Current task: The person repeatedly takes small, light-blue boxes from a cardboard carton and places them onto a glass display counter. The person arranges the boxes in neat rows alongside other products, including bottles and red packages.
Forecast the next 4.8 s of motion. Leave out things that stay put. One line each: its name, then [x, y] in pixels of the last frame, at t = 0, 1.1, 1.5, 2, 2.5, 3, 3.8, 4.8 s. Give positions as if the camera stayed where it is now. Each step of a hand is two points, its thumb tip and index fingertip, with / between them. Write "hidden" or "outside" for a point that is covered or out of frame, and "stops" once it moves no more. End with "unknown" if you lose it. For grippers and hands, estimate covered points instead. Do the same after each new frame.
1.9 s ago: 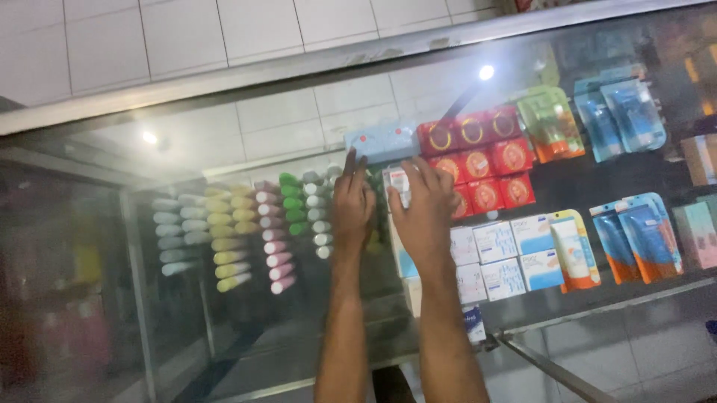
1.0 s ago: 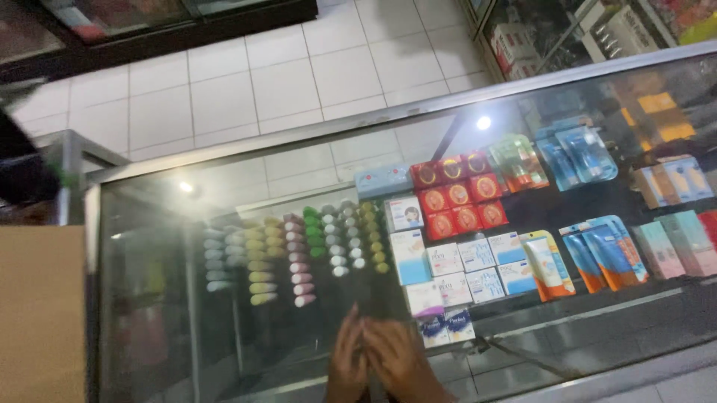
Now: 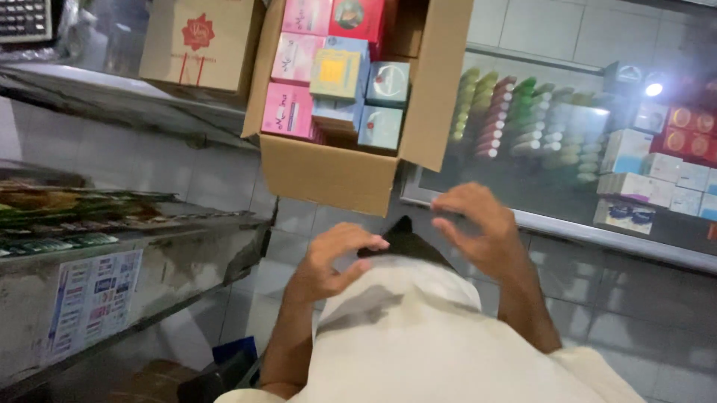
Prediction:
small light-blue box: [389, 82] [384, 97] [375, 64] [390, 226] [498, 323] [529, 253] [689, 107] [693, 101]
left hand: [372, 263]/[382, 242] [249, 134]/[282, 141] [239, 116]/[275, 127] [366, 256]/[378, 204] [491, 345]/[507, 300] [514, 265]/[515, 230] [575, 175]/[578, 138] [581, 173]/[585, 139]
right hand: [433, 221]/[431, 204] [388, 114]/[401, 74] [380, 85]/[385, 59] [388, 230]/[405, 224] [502, 323]/[505, 319] [518, 257]/[548, 248] [667, 116]/[702, 116] [663, 104]/[684, 98]

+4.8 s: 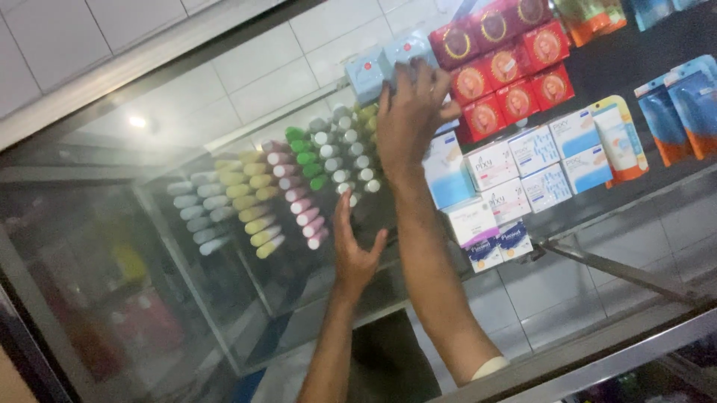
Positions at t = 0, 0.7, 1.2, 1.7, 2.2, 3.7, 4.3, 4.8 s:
left hand: [381, 228]/[346, 198] [383, 224]/[345, 192] [387, 217]/[361, 188] [381, 235]/[358, 204] [377, 365]/[379, 336] outside outside outside
right hand: [385, 85]/[396, 64] [381, 104]/[395, 73] [373, 98]/[388, 65] [382, 162]/[381, 149] [373, 384]/[363, 369] outside outside outside

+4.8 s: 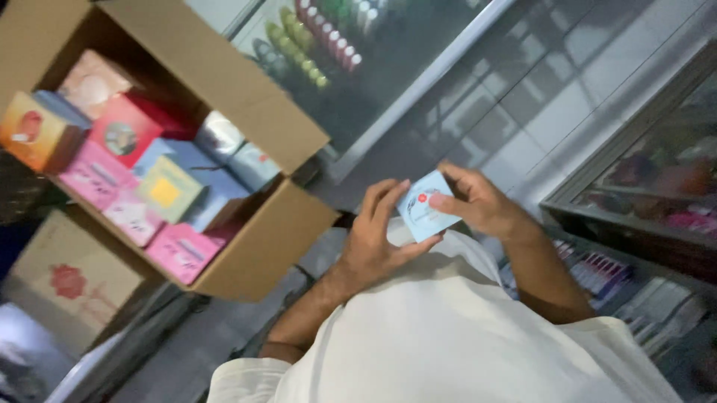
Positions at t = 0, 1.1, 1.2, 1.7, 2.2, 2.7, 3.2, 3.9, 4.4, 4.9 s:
small light-blue box: [429, 206] [458, 31] [451, 12] outside outside outside outside outside stops
left hand: [437, 239]/[406, 182] [475, 38]/[447, 21] [468, 26]/[440, 3] [456, 32]/outside [457, 38]/[429, 2] [461, 31]/[432, 1] [465, 27]/[433, 2] outside outside outside
right hand: [429, 203]/[427, 195] [468, 44]/[478, 3] [463, 26]/outside outside outside outside outside outside outside outside

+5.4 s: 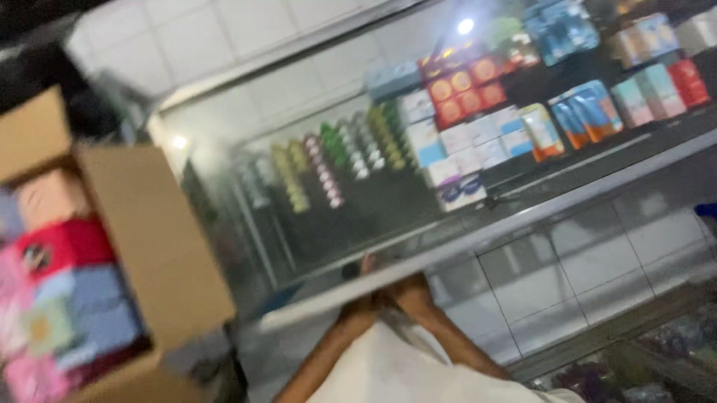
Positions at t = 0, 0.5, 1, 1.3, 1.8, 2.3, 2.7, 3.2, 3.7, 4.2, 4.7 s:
small light-blue box: hidden [153, 295] [153, 295] [153, 295] [147, 302] [95, 316] outside [398, 360] [402, 296] [407, 152] [418, 91]
left hand: [391, 286]/[370, 262] outside/[324, 377] outside outside outside outside outside [401, 393]/[377, 346] [402, 310]/[384, 282] [392, 224]/[359, 190] [389, 217]/[376, 194]
right hand: [384, 271]/[381, 271] [364, 396]/[342, 371] [146, 387]/[126, 382] [146, 296]/[147, 298] [154, 294]/[152, 281] [108, 336]/[106, 315] outside/[206, 392] [398, 358]/[402, 352] [399, 308]/[409, 291] [396, 167]/[420, 145] [408, 100]/[436, 86]

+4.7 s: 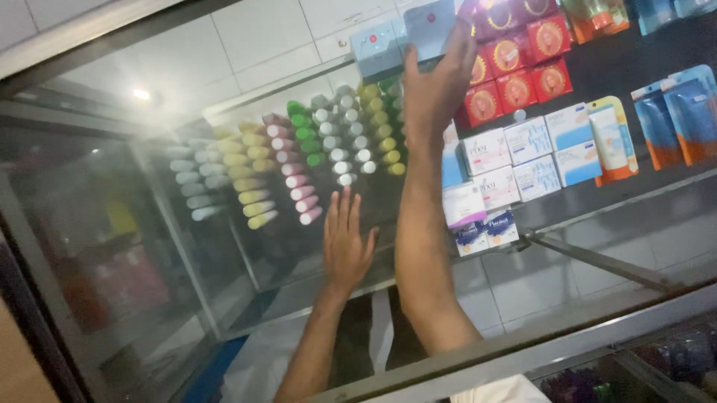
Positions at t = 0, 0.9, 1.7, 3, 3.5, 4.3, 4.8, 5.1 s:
small light-blue box: [430, 27] [417, 24] [416, 31] [417, 33] [417, 32] [413, 35] [403, 35] [403, 35]
left hand: [376, 225]/[358, 194] [372, 226]/[362, 192] [380, 211]/[371, 172] [366, 194]/[356, 169] [366, 196]/[355, 169] [378, 192]/[363, 164] [382, 203]/[360, 178] [374, 311]/[369, 277]
right hand: [411, 42]/[461, 17] [398, 47]/[434, 21] [397, 55]/[429, 27] [401, 73]/[429, 38] [401, 72]/[427, 39] [398, 73]/[418, 45] [360, 175]/[368, 149] [389, 310]/[386, 292]

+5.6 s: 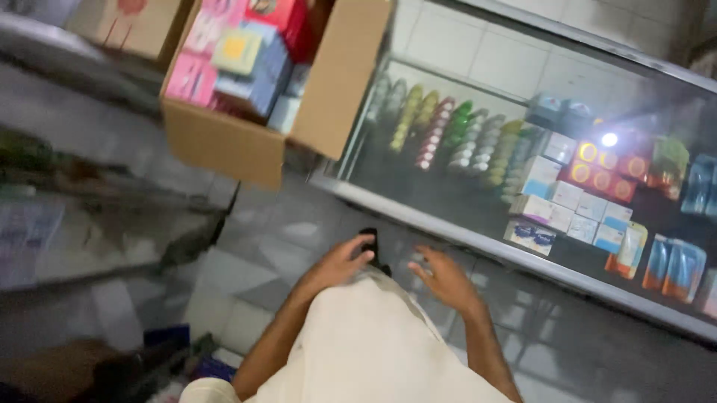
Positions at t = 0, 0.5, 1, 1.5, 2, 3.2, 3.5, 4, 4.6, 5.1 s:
small light-blue box: [285, 113] [285, 113] [285, 113] [271, 106] [272, 88] [417, 295] [439, 255] [491, 171] [568, 123] [572, 124]
left hand: [373, 253]/[372, 238] [322, 244]/[328, 226] [204, 160]/[229, 147] [210, 120]/[210, 129] [201, 110]/[214, 120] [405, 297]/[415, 280] [426, 256]/[428, 237] [472, 174]/[477, 157] [471, 164]/[469, 143] [470, 163]/[469, 142]
right hand: [411, 267]/[410, 247] [389, 253]/[382, 228] [310, 84]/[303, 66] [289, 102]/[291, 101] [284, 116]/[282, 103] [419, 302]/[430, 297] [437, 260]/[452, 260] [477, 186]/[505, 175] [543, 129]/[565, 132] [545, 128]/[560, 128]

